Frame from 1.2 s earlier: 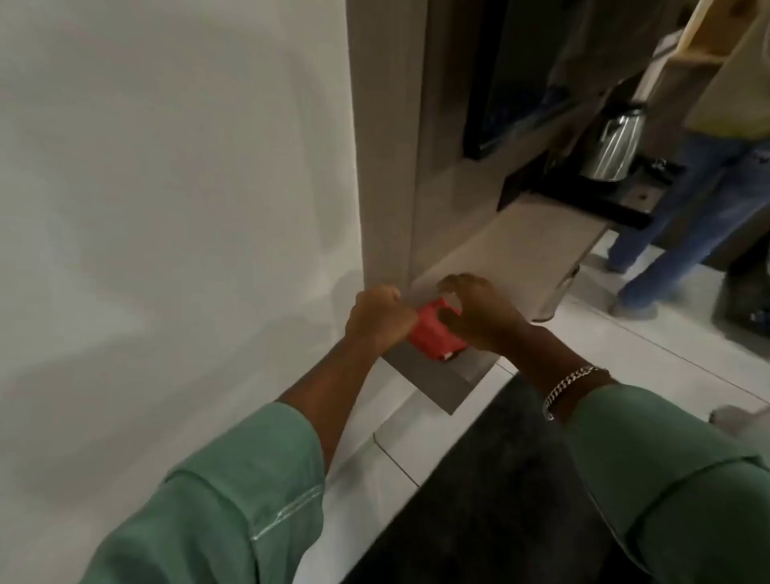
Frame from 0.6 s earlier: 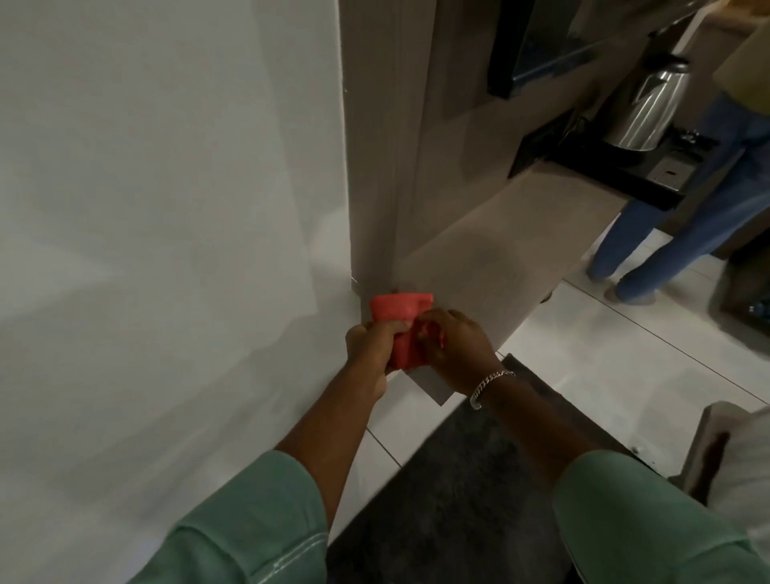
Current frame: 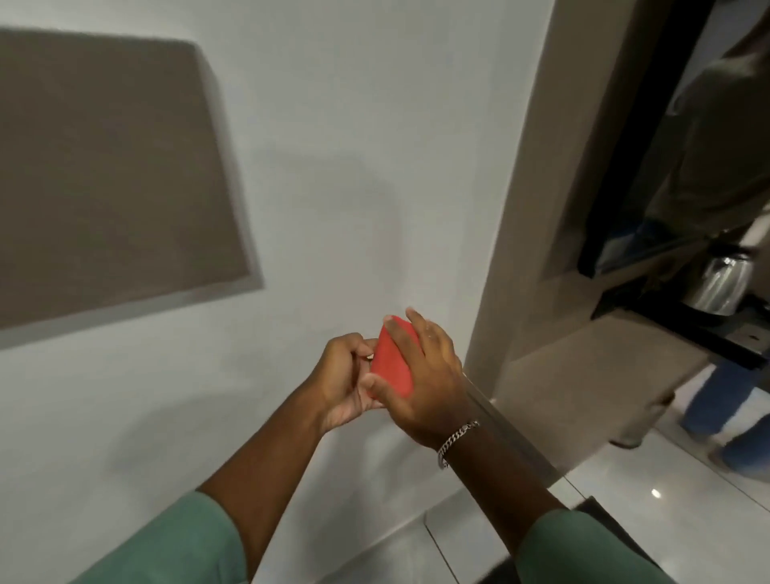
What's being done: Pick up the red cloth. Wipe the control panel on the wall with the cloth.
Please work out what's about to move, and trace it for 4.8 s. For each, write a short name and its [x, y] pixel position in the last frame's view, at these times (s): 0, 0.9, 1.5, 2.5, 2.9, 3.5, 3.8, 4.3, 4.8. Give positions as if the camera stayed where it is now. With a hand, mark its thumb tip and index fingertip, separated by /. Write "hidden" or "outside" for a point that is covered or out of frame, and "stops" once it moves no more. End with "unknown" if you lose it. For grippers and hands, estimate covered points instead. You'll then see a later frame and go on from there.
red cloth: [393, 358] outside outside outside outside outside outside outside outside
left hand: [371, 356]/[407, 352] outside outside outside outside outside outside outside outside
right hand: [370, 371]/[387, 319] outside outside outside outside outside outside outside outside

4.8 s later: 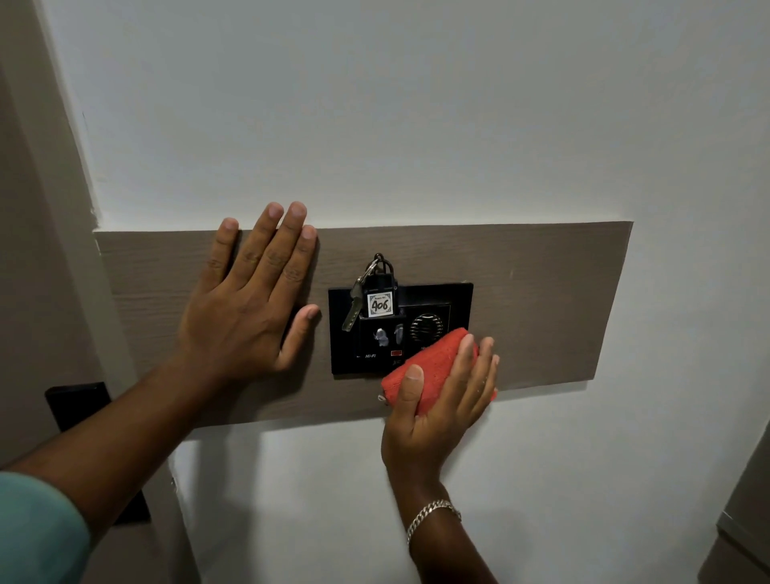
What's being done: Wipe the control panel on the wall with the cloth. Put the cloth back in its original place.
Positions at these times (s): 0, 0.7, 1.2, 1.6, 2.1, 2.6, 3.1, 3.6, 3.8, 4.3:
red cloth: [433, 371] [446, 374] [432, 334] [423, 335] [381, 333] [371, 347] [413, 323] [445, 336] [454, 337] [632, 436]
left hand: [311, 294]/[303, 216] [309, 295]/[301, 217] [310, 295]/[301, 217] [311, 293]/[301, 217] [311, 295]/[300, 217] [311, 295]/[300, 217] [310, 296]/[299, 219] [407, 400]/[395, 353] [450, 353]/[438, 347] [642, 429]/[641, 420]
right hand: [421, 365]/[472, 335] [429, 371]/[473, 332] [419, 342]/[426, 288] [417, 340]/[439, 286] [353, 336]/[388, 282] [342, 351]/[360, 298] [401, 324]/[419, 271] [429, 347]/[440, 286] [445, 347]/[467, 279] [652, 436]/[671, 388]

